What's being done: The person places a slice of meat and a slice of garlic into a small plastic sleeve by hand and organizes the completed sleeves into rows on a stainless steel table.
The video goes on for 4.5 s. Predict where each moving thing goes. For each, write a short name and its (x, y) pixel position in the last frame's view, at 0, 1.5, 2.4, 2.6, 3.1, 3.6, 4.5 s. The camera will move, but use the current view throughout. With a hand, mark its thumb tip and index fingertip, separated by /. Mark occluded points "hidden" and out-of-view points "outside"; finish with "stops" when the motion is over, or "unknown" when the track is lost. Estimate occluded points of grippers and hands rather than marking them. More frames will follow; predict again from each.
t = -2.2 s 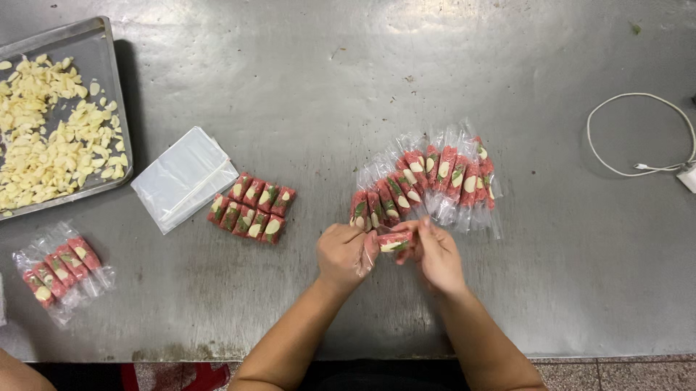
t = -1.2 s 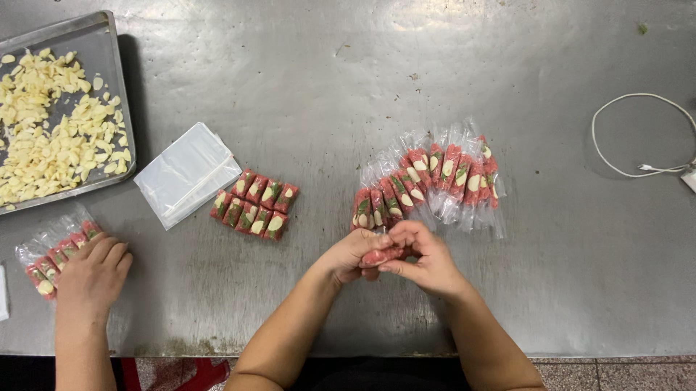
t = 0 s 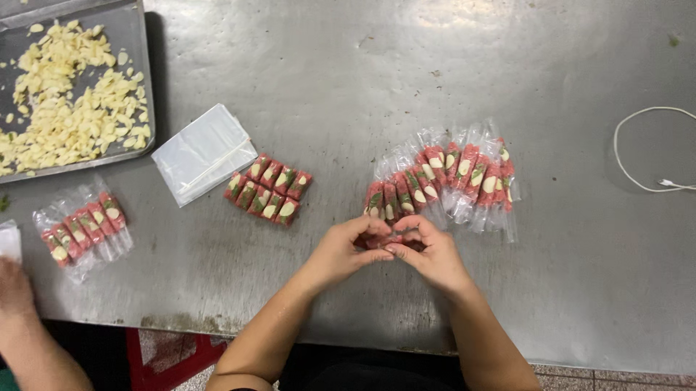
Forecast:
wrapped meat roll with garlic: (383, 240) (312, 195) stops
wrapped meat roll with garlic: (374, 200) (374, 200) (376, 201) (400, 221) (414, 236) (414, 247) (421, 245)
left hand: (391, 257)/(389, 233) (362, 199)/(349, 196) (366, 197)/(379, 187) (390, 219)/(400, 208) (387, 228)/(383, 244) (392, 235)/(385, 251) (404, 241)/(398, 245)
right hand: (394, 246)/(396, 228) (403, 228)/(402, 214) (417, 231)/(414, 209) (434, 228)/(411, 224) (447, 225)/(437, 240) (442, 236)/(429, 252) (423, 232)/(423, 228)

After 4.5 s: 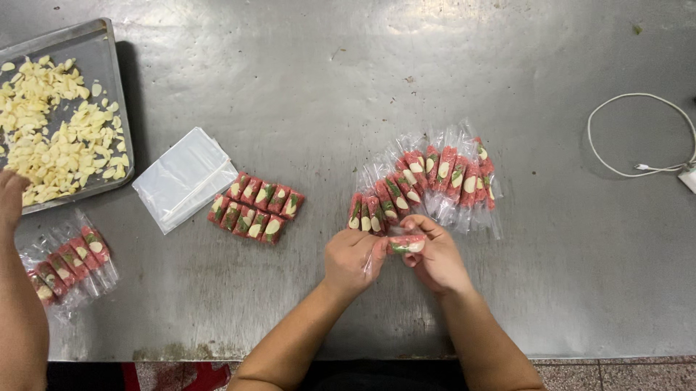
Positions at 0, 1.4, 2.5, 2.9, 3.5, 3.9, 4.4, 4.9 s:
wrapped meat roll with garlic: (405, 244) (379, 249) (376, 244) (316, 213) (309, 206) (307, 201) (301, 206) (301, 206)
wrapped meat roll with garlic: (355, 212) (355, 212) (355, 212) (355, 212) (355, 212) (355, 212) (351, 209) (379, 222)
left hand: (387, 241)/(381, 246) (377, 227)/(383, 249) (383, 262)/(377, 228) (326, 216)/(319, 208) (312, 214)/(306, 202) (310, 209)/(300, 199) (352, 218)/(346, 205) (369, 218)/(385, 207)
right hand: (408, 232)/(407, 228) (384, 259)/(384, 243) (390, 246)/(383, 236) (393, 228)/(389, 212) (391, 232)/(387, 217) (391, 229)/(389, 216) (390, 229)/(391, 213) (420, 229)/(398, 231)

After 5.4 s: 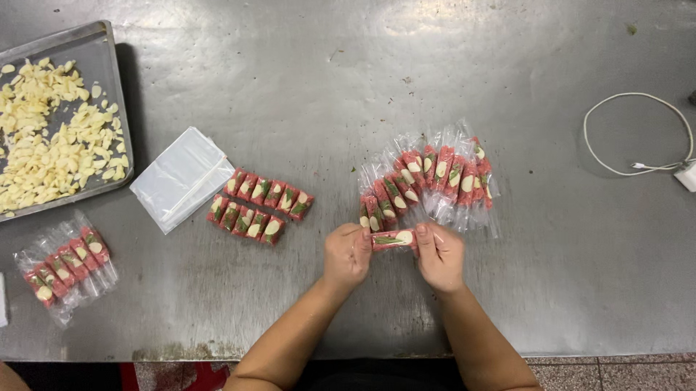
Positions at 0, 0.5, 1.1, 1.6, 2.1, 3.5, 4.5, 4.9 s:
wrapped meat roll with garlic: (393, 239) (394, 245) (397, 245) (386, 251) (373, 257) (358, 252) (305, 237) (287, 232)
left hand: (368, 230)/(368, 246) (371, 234)/(376, 242) (376, 239)/(370, 245) (377, 236)/(371, 255) (373, 234)/(379, 256) (338, 268)/(326, 245) (299, 234)/(294, 223) (370, 214)/(360, 206)
right hand: (421, 226)/(412, 244) (422, 226)/(413, 249) (411, 228)/(406, 234) (394, 254)/(381, 243) (382, 267)/(381, 248) (365, 252)/(358, 251) (380, 200)/(384, 194) (383, 221)/(389, 207)

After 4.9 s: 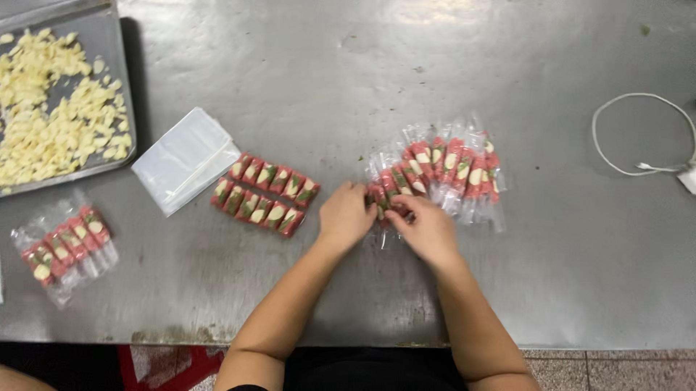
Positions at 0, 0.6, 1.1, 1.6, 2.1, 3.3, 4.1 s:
wrapped meat roll with garlic: (378, 200) (379, 202) (378, 203) (393, 213) (392, 223) (390, 226) (383, 240)
left hand: (376, 206)/(366, 197) (363, 206)/(374, 190) (365, 208)/(372, 193) (366, 205)/(387, 202) (373, 209)/(366, 226) (381, 216)/(373, 221) (376, 219)/(375, 238)
right hand: (389, 213)/(395, 199) (395, 220)/(396, 191) (437, 194)/(427, 185) (418, 201)/(402, 219) (416, 211)/(412, 234) (392, 232)/(384, 219) (382, 251)/(384, 230)

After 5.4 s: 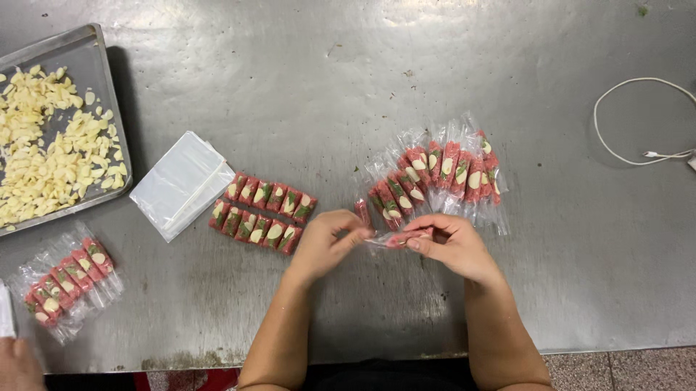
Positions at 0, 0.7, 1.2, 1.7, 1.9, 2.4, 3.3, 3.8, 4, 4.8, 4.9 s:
wrapped meat roll with garlic: (407, 237) (386, 245) (380, 247) (382, 259) (397, 241) (393, 246) (393, 232) (394, 233) (393, 237) (315, 214) (317, 215)
left hand: (366, 232)/(359, 230) (372, 227)/(372, 248) (374, 218)/(382, 243) (385, 268)/(381, 263) (387, 254)/(382, 220) (393, 258)/(388, 232) (383, 230)/(391, 218) (393, 243)/(397, 228) (392, 247)/(395, 229) (316, 239)/(312, 197) (318, 234)/(314, 197)
right hand: (416, 242)/(409, 229) (398, 249)/(390, 238) (388, 259)/(383, 242) (382, 277)/(372, 256) (392, 255)/(392, 237) (402, 240)/(394, 236) (407, 229)/(403, 222) (406, 234)/(403, 223) (403, 237)/(394, 225) (319, 206)/(328, 197) (321, 207)/(329, 199)

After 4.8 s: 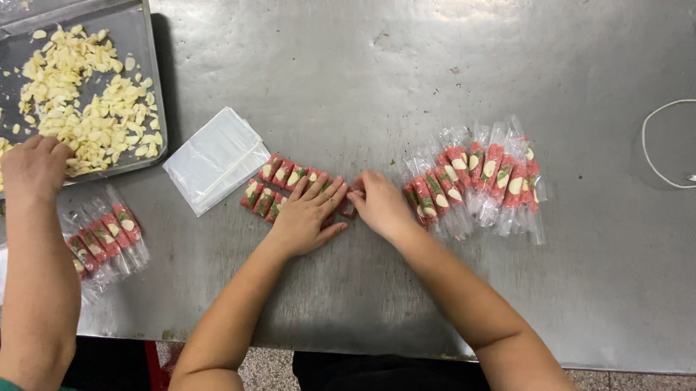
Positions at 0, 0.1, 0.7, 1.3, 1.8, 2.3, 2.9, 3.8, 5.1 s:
wrapped meat roll with garlic: (399, 206) (398, 207) (397, 209) (415, 226) (416, 213) (426, 221) (426, 226) (426, 225) (414, 236)
left hand: (345, 227)/(345, 185) (348, 222)/(347, 185) (355, 218)/(351, 176) (406, 215)/(414, 207) (388, 205)/(402, 191) (388, 218)/(410, 228) (389, 220)/(386, 237) (403, 220)/(399, 231) (402, 211)/(392, 238)
right hand: (351, 194)/(360, 186) (353, 195)/(361, 189) (387, 224)/(411, 216) (429, 227)/(420, 221) (438, 210)/(421, 224) (452, 215)/(435, 225) (451, 217)/(436, 232) (435, 212)/(421, 233) (414, 250)/(412, 231)

